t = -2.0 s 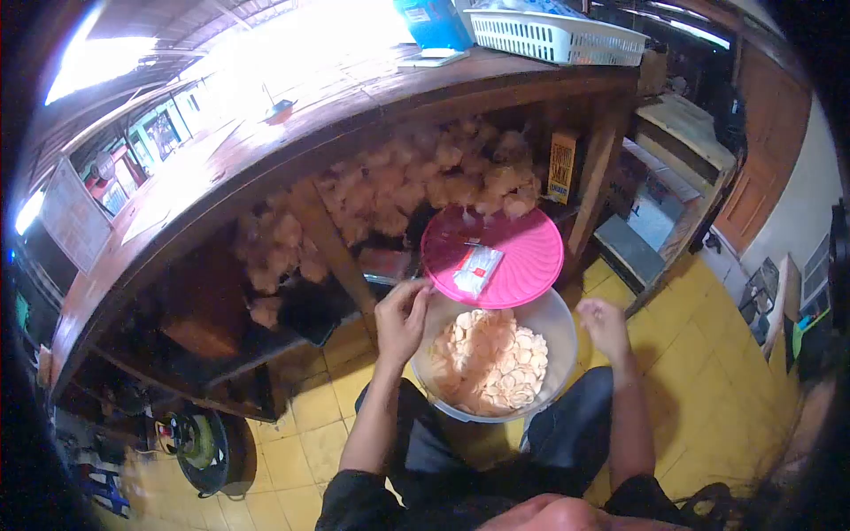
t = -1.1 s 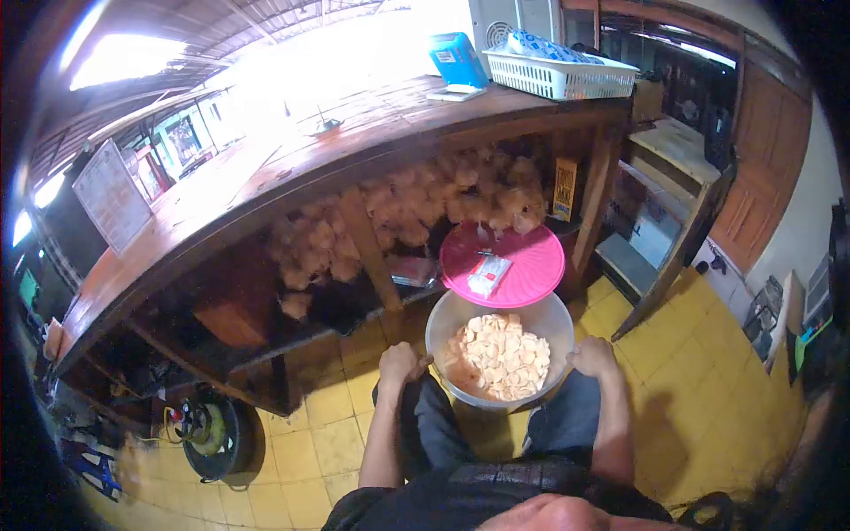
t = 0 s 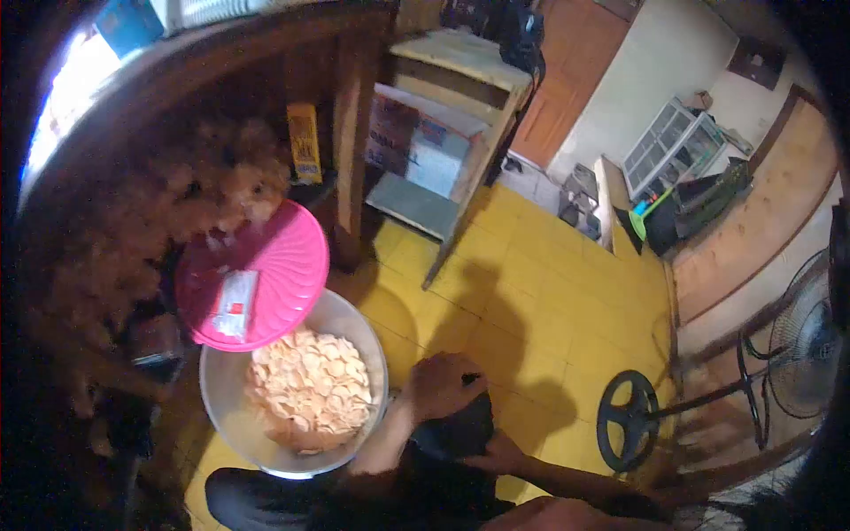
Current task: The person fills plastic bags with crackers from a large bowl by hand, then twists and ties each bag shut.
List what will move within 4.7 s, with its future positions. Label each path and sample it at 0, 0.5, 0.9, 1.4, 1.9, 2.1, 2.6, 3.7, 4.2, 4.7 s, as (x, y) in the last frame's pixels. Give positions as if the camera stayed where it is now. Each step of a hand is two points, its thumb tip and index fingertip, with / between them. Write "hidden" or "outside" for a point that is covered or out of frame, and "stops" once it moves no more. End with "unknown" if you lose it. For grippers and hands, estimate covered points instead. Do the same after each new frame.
pack of plastic bags with red label: (235, 304) (235, 304) (235, 304) (235, 304) (234, 305) (236, 299) (246, 304) (214, 315) stops
small clear plastic bag: hidden hidden hidden hidden hidden hidden hidden (223, 338) (238, 387) (236, 394)
left hand: (484, 377)/(477, 369) (475, 392)/(475, 371) (359, 485)/(359, 468) (257, 444)/(254, 425) (221, 342)/(222, 321) (219, 333)/(219, 322) (229, 315)/(225, 304) (217, 350)/(217, 348) (202, 362)/(200, 372) (215, 392)/(219, 383)
right hand: (458, 452)/(460, 431) (470, 459)/(472, 453) (487, 508)/(467, 511) (476, 520)/(473, 523) (237, 346)/(239, 331) (243, 327)/(245, 315) (251, 278)/(248, 282) (226, 343)/(226, 335) (254, 362)/(264, 376) (328, 407)/(324, 364)

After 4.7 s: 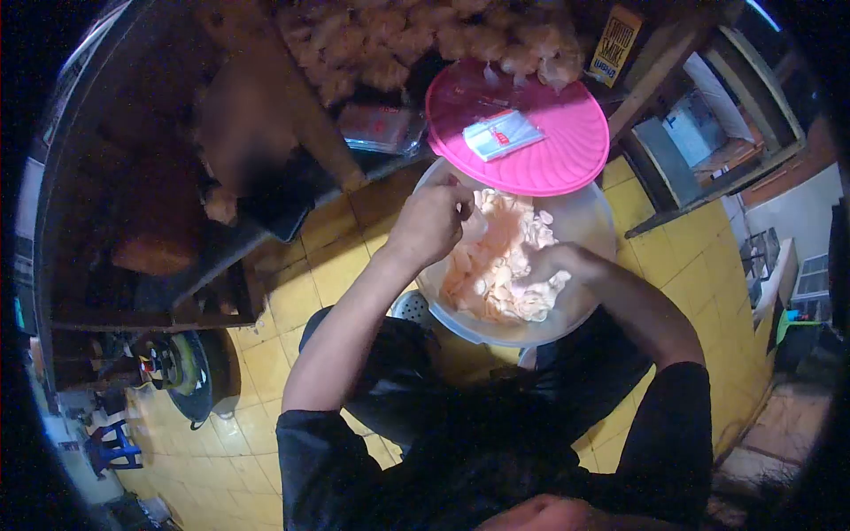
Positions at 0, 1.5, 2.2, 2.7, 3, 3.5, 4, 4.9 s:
small clear plastic bag: (473, 223) (514, 245) (485, 226) (475, 212) (480, 222) (509, 253) (500, 278) (458, 232)
left hand: (447, 208)/(462, 203) (511, 231)/(508, 197) (465, 209)/(471, 190) (455, 191)/(458, 166) (457, 204)/(470, 182) (505, 223)/(506, 200) (507, 222)/(505, 226) (439, 206)/(446, 204)
right hand: (513, 285)/(527, 245) (513, 231)/(505, 193) (509, 223)/(508, 199) (484, 317)/(479, 304) (509, 263)/(493, 250) (523, 228)/(515, 198) (518, 230)/(514, 198) (480, 317)/(482, 313)

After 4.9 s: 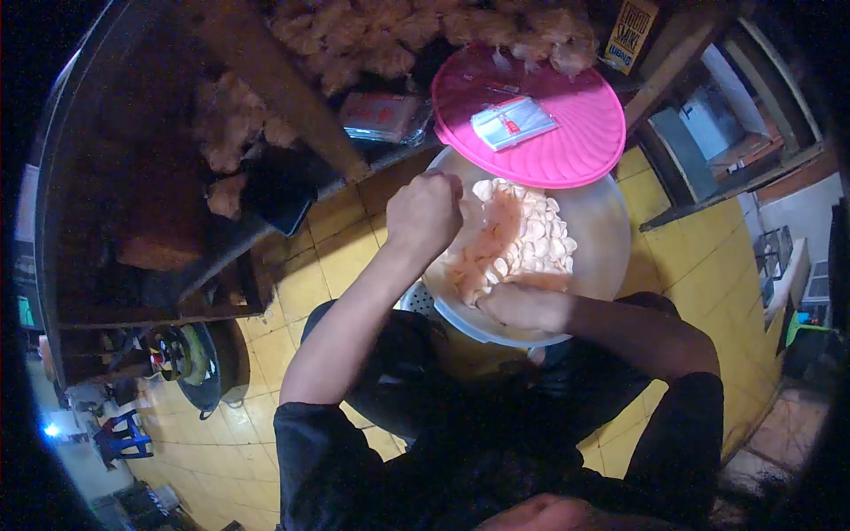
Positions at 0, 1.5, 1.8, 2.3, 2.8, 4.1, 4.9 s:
small clear plastic bag: (465, 226) (503, 225) (489, 227) (496, 221) (527, 248) (510, 240) (534, 193)
left hand: (446, 198)/(453, 196) (472, 211)/(491, 201) (465, 204)/(480, 192) (475, 220)/(488, 189) (521, 244)/(525, 200) (535, 215)/(539, 223) (529, 199)/(560, 219)
right hand: (488, 313)/(491, 308) (531, 207)/(528, 203) (522, 323)/(515, 313) (524, 259)/(514, 240) (522, 211)/(531, 194) (574, 156)/(557, 142) (508, 261)/(516, 237)

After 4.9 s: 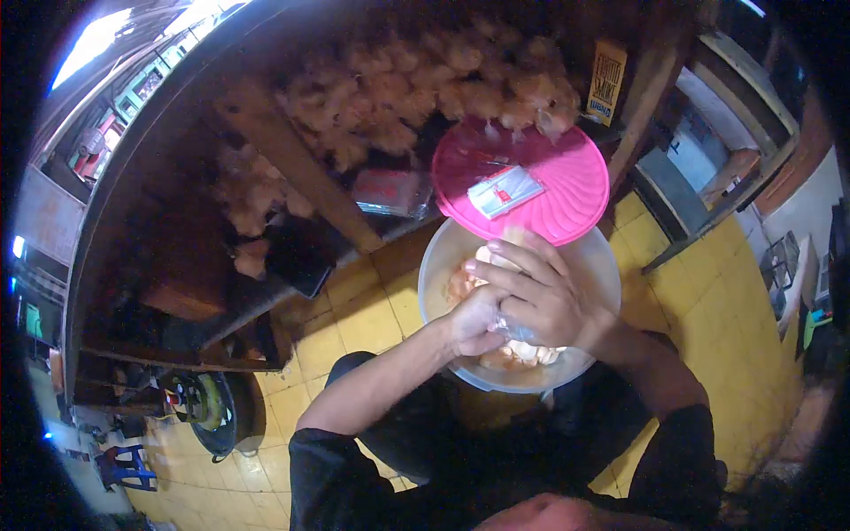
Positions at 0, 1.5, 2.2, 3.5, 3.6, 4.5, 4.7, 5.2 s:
small clear plastic bag: (518, 255) (527, 279) (522, 302) (513, 277) (519, 277) (527, 274) (515, 272) (540, 279)
left hand: (515, 260)/(546, 274) (521, 264)/(508, 257) (516, 262)/(516, 251) (515, 270)/(505, 258) (509, 259)/(499, 254) (510, 251)/(516, 236) (508, 252)/(512, 237) (530, 268)/(529, 253)
right hand: (498, 314)/(503, 294) (522, 232)/(522, 222) (529, 258)/(526, 259) (526, 262)/(526, 257) (521, 255)/(519, 248) (529, 252)/(528, 249) (527, 255)/(528, 251) (548, 234)/(542, 245)

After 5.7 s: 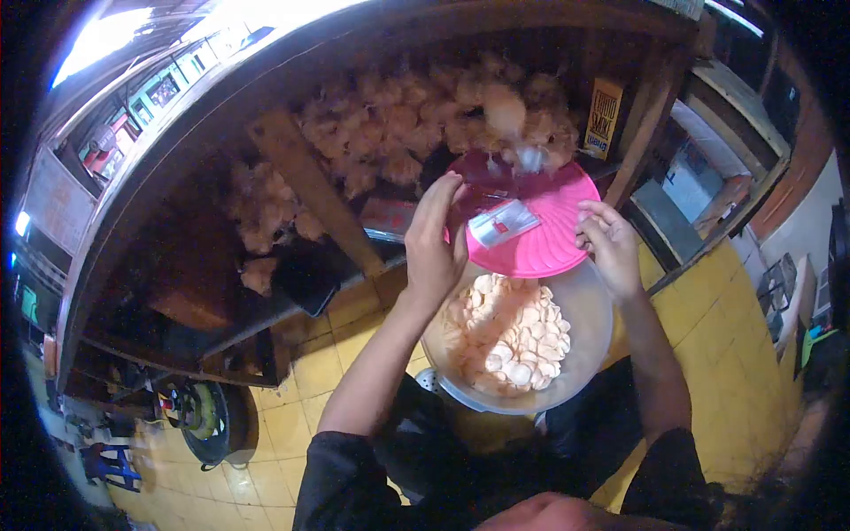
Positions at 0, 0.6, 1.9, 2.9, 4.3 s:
small clear plastic bag: hidden hidden (552, 236) (500, 270) (482, 302)
left hand: (455, 211)/(459, 175) (490, 235)/(504, 220) (494, 227)/(501, 212) (509, 282)/(490, 266) (464, 285)/(476, 281)
right hand: (580, 217)/(576, 203) (515, 257)/(512, 243) (576, 203)/(572, 200) (487, 267)/(484, 265) (506, 383)/(508, 381)

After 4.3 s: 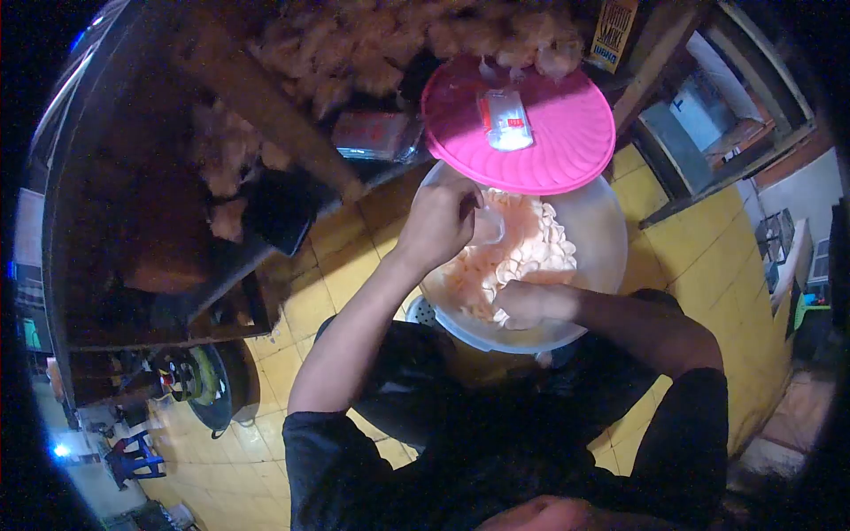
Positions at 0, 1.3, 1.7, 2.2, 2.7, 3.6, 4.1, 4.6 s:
small clear plastic bag: (483, 226) (511, 233) (507, 236) (465, 214) (481, 222) (516, 245) (506, 244) (481, 239)
left hand: (461, 206)/(475, 201) (517, 215)/(520, 195) (500, 227)/(509, 203) (441, 194)/(454, 173) (459, 198)/(469, 193) (497, 206)/(504, 185) (509, 224)/(511, 193) (473, 222)/(474, 216)
right hand: (510, 313)/(511, 311) (522, 209)/(526, 194) (506, 238)/(503, 226) (493, 290)/(482, 283) (501, 313)/(504, 318) (518, 200)/(506, 185) (524, 221)/(514, 201) (532, 276)/(527, 268)

